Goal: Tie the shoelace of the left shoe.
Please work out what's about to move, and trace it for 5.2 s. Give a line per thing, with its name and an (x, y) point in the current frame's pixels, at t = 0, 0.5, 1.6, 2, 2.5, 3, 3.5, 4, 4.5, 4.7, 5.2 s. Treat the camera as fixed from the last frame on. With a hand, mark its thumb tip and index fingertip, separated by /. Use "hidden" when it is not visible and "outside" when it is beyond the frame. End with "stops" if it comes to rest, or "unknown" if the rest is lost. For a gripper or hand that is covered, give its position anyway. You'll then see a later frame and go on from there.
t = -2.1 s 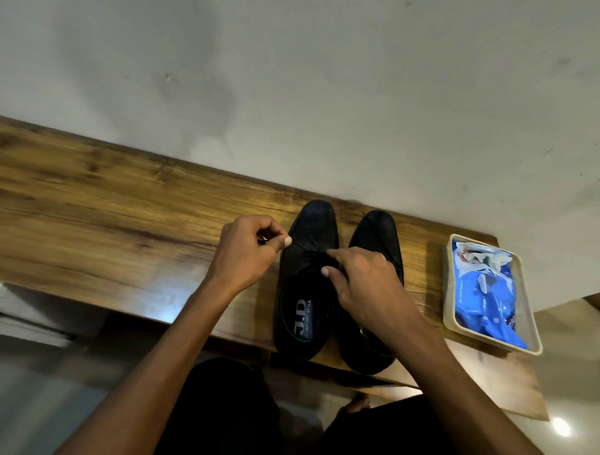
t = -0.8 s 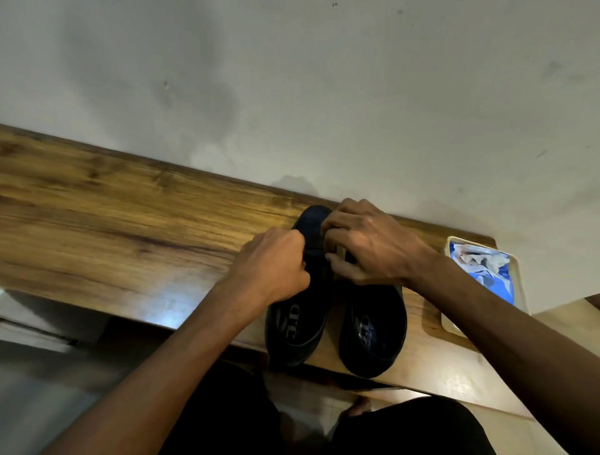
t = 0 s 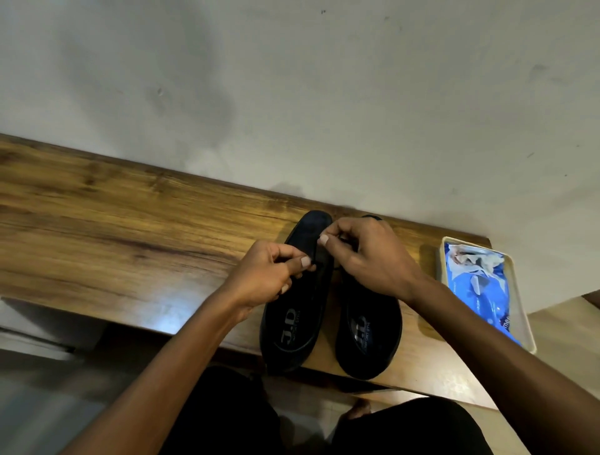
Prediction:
black shoelace: (316, 255) (316, 259) (306, 262) (309, 259) (308, 251) (313, 254) (310, 259) stops
left hand: (305, 259)/(312, 267) (310, 259)/(318, 267) (304, 260)/(306, 262) (296, 264)/(304, 255) (302, 252)/(312, 253) (304, 250)/(308, 250) (292, 254)/(295, 256) (290, 252)/(290, 259) (287, 254)/(287, 259) stops
right hand: (322, 236)/(319, 244) (323, 241)/(323, 254) (308, 260)/(302, 255) (312, 251)/(333, 267) (314, 242)/(313, 241) (321, 248)/(325, 253) (332, 258)/(337, 260) (338, 265)/(340, 259) (340, 263)/(341, 257) (345, 254)/(337, 251) (341, 253)/(335, 250)

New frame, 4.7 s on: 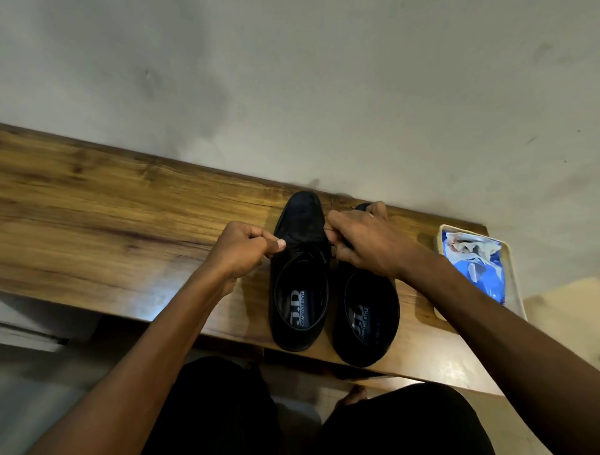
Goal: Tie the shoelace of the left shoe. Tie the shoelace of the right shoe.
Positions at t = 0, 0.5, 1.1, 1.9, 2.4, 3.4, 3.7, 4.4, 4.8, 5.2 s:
left hand: (284, 242)/(283, 247) (283, 246)/(283, 249) (314, 260)/(294, 240) (283, 243)/(288, 237) (309, 284)/(298, 236) (370, 267)/(359, 253) (363, 250)/(353, 275) (353, 238)/(357, 244) (357, 228)/(355, 213) (359, 229)/(348, 207)
right hand: (342, 242)/(334, 238) (339, 241)/(332, 238) (313, 262)/(313, 229) (319, 239)/(327, 237) (307, 276)/(312, 233) (392, 262)/(389, 264) (391, 257)/(389, 261) (398, 246)/(408, 236) (378, 251)/(380, 257) (384, 246)/(383, 247)

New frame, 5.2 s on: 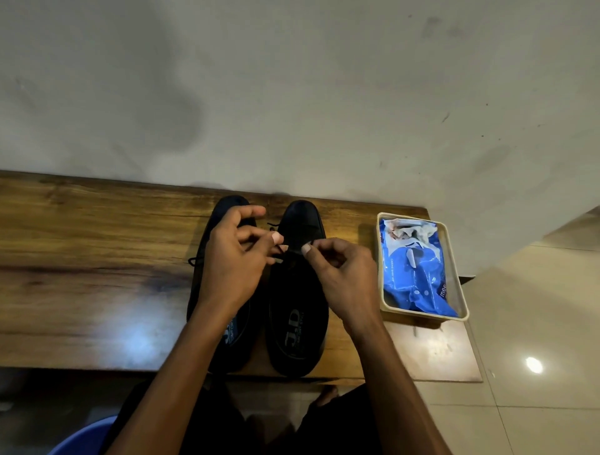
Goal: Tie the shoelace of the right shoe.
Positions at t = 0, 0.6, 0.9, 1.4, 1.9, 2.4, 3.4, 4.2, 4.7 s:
black shoelace: (294, 251) (304, 246) (303, 246) (299, 249) (298, 256) (298, 254) (300, 258) (303, 262) (303, 263)
left hand: (276, 232)/(262, 209) (312, 232)/(305, 205) (300, 252)/(304, 225) (300, 249)/(302, 244) (293, 247)/(296, 250) (292, 248)/(294, 253) (279, 243)/(277, 247) (300, 239)/(269, 259) (283, 231)/(283, 243)
right hand: (306, 246)/(307, 247) (300, 249)/(294, 242) (304, 246)/(295, 245) (304, 239)/(310, 234) (300, 254)/(297, 262) (299, 255)/(299, 254) (395, 223)/(381, 238) (309, 250)/(324, 278) (331, 245)/(324, 258)

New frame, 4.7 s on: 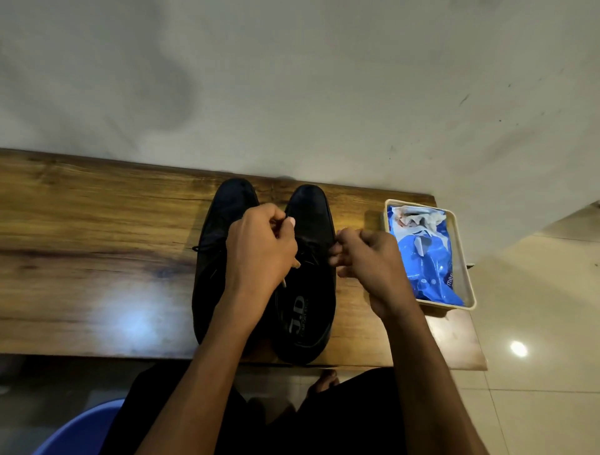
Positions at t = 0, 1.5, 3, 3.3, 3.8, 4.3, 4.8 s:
black shoelace: (311, 250) (305, 233) (305, 243) (307, 243) (312, 245) (313, 248) (307, 249)
left hand: (291, 217)/(291, 229) (304, 214)/(309, 212) (300, 237)/(302, 239) (302, 236)/(305, 240) (307, 237)/(309, 242) (304, 235)/(303, 241) (273, 226)/(276, 237)
right hand: (341, 232)/(333, 245) (306, 233)/(301, 232) (311, 245)/(298, 234) (307, 245)/(308, 241) (321, 237)/(315, 251) (320, 244)/(325, 249) (335, 276)/(345, 282)

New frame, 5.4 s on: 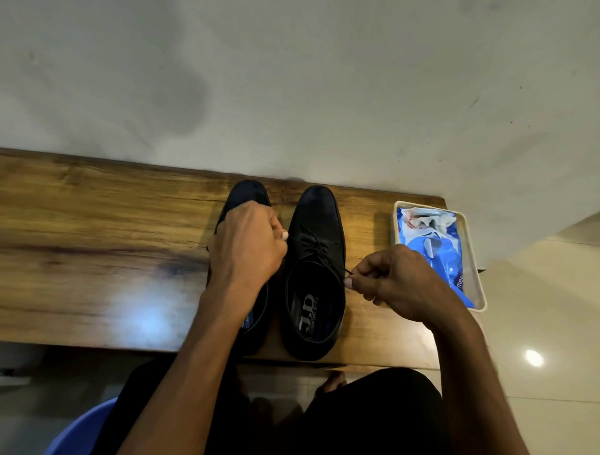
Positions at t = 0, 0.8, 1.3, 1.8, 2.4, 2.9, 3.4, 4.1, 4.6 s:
black shoelace: (316, 248) (320, 243) (309, 237) (325, 243) (328, 256) (336, 241) (326, 239) (316, 238) (317, 236)
left hand: (279, 228)/(281, 236) (322, 259)/(331, 219) (311, 250)/(315, 247) (305, 247)/(312, 250) (322, 235)/(329, 248) (335, 240)/(337, 243) (329, 240)/(330, 241) (313, 238)/(316, 240) (307, 234)/(314, 235)
right hand: (345, 277)/(353, 284) (336, 240)/(336, 254) (305, 234)/(300, 232) (344, 233)/(349, 221) (329, 265)/(328, 270) (341, 232)/(335, 232) (334, 238)/(325, 228) (317, 244)/(314, 238) (318, 235)/(316, 237)

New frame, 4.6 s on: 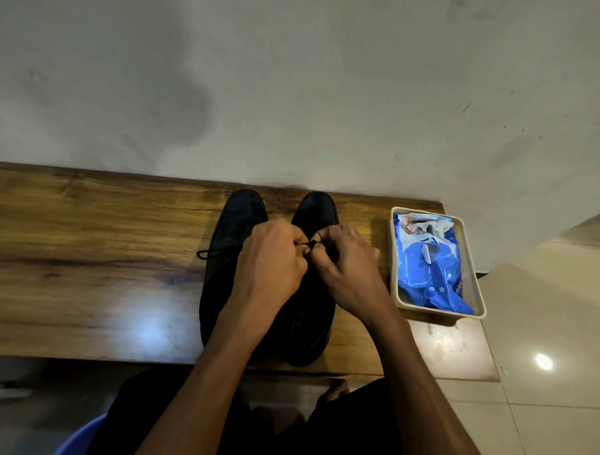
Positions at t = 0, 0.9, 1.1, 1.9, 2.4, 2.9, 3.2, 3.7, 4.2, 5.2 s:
black shoelace: (311, 245) (313, 253) (313, 254) (327, 249) (326, 248) (322, 249) (324, 250) (319, 248) (312, 251) (303, 253)
left hand: (301, 243)/(308, 244) (302, 238)/(304, 239) (296, 238)/(298, 239) (334, 253)/(326, 237) (321, 247)/(316, 248) (321, 245)/(315, 244) (319, 247)/(314, 249) (316, 235)/(309, 237) (298, 255)/(302, 248) (283, 244)/(285, 243)
right hand: (312, 244)/(310, 246) (327, 251)/(327, 255) (328, 261)/(331, 263) (338, 239)/(345, 228) (340, 241)/(345, 238) (327, 244)/(335, 227) (335, 243)/(340, 229) (333, 237)/(345, 217) (336, 243)/(335, 232) (319, 267)/(323, 252)

